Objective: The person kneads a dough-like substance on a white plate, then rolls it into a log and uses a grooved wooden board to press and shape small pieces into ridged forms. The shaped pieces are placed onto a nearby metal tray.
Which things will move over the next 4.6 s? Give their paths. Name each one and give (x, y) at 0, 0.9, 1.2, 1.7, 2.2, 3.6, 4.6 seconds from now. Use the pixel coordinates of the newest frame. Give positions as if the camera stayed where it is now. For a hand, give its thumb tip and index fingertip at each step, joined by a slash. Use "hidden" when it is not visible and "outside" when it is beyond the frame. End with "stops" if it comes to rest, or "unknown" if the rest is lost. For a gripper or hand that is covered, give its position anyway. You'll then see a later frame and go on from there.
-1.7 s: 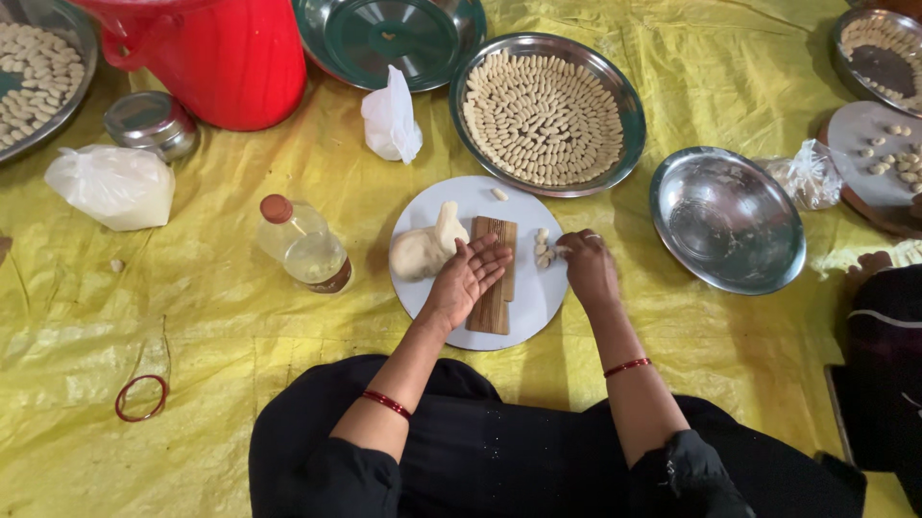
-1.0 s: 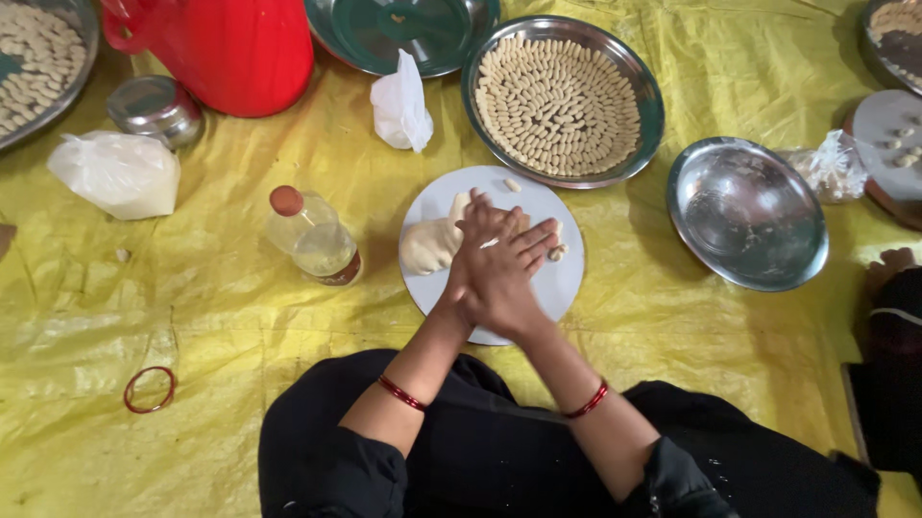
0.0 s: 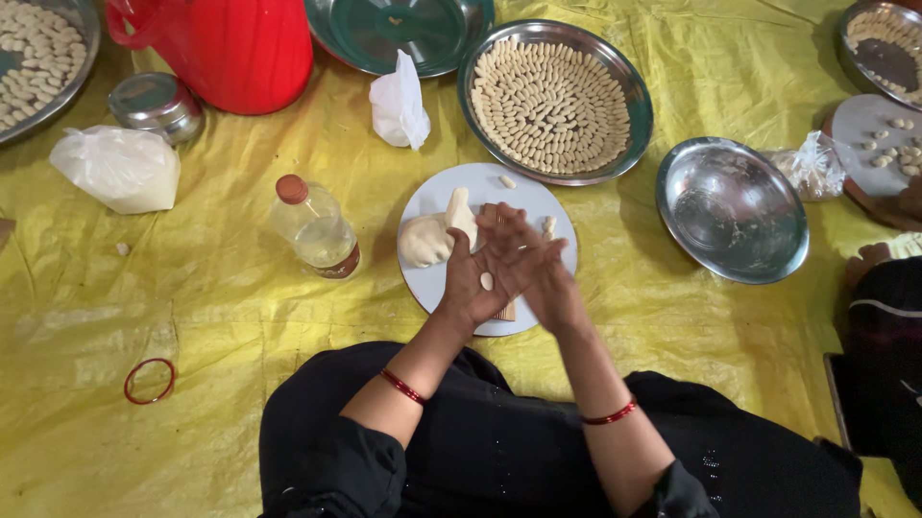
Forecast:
grooved wooden board: (498, 285) (494, 259) (494, 266) (495, 263) (498, 262) (491, 288) (491, 288)
small dough piece: (487, 281) (517, 256) (500, 253) (499, 237) hidden (510, 188) (510, 188)
left hand: (449, 224)/(518, 218) (500, 279)/(484, 251) (494, 291)/(492, 269) (490, 293)/(492, 279) (496, 291)/(492, 274) (468, 215)/(512, 211) (500, 230)/(511, 203)
right hand: (523, 248)/(498, 220) (515, 259)/(521, 250) (498, 257)/(506, 245) (497, 231)/(509, 213) (510, 224)/(523, 201) (465, 270)/(462, 216) (571, 228)/(576, 225)

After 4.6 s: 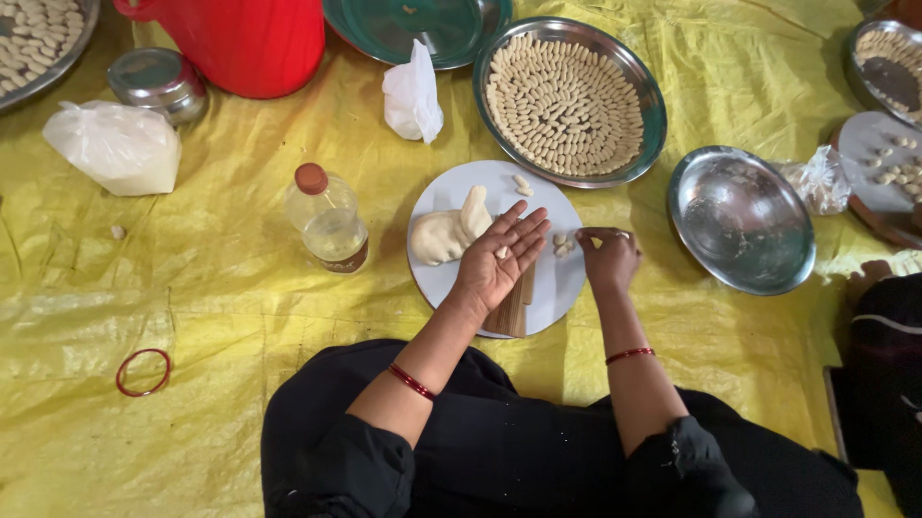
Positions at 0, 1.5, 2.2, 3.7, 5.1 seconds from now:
small dough piece: (503, 253) (491, 271) (532, 250) (531, 197) (531, 197)
left hand: (514, 231)/(526, 204) (452, 204)/(532, 201) (511, 266)/(505, 256) (497, 292)/(496, 256) (460, 224)/(530, 227)
right hand: (582, 232)/(587, 229) (528, 234)/(490, 192) (527, 252)/(533, 243) (587, 238)/(565, 222) (454, 304)/(464, 232)

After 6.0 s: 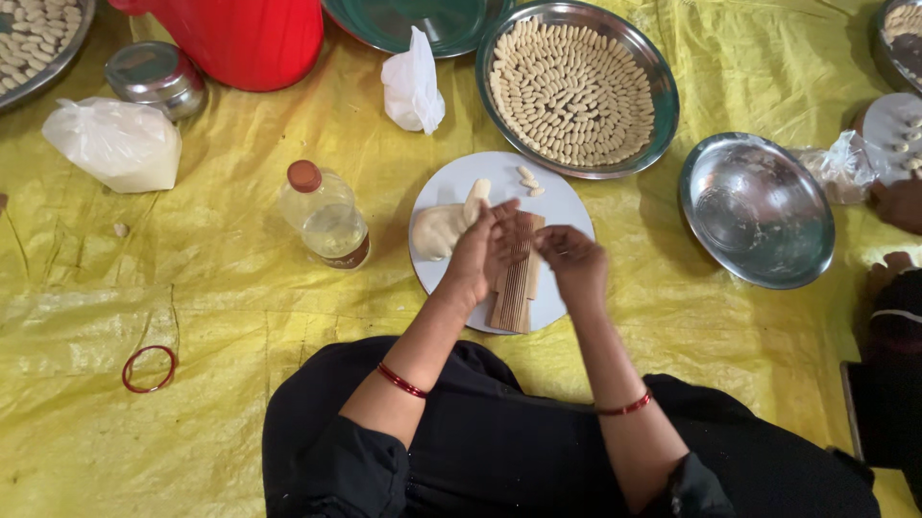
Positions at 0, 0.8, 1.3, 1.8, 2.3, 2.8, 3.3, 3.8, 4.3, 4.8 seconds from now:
grooved wooden board: (513, 285) (513, 282) (515, 280) (518, 283) (513, 283) (508, 283) (503, 283) (503, 283) (509, 280) (512, 262)
small dough piece: hidden (533, 221) (532, 209) (531, 197) stops
small dough piece: hidden hidden hidden (583, 240) (558, 250) (529, 261) (494, 275) (498, 274) (528, 250) (514, 239)
left hand: (484, 204)/(520, 209) (496, 285)/(487, 251) (499, 289)/(486, 250) (515, 265)/(513, 267) (509, 219)/(545, 213) (482, 219)/(543, 212) (467, 212)/(523, 233) (448, 204)/(517, 194) (503, 273)/(492, 241) (498, 304)/(488, 244)
right hand: (532, 242)/(535, 233) (517, 229)/(529, 210) (532, 218)/(544, 197) (565, 245)/(569, 229) (481, 291)/(486, 242) (467, 220)/(517, 185) (474, 254)/(468, 202) (495, 276)/(504, 263) (527, 254)/(528, 239) (512, 242)/(520, 214)

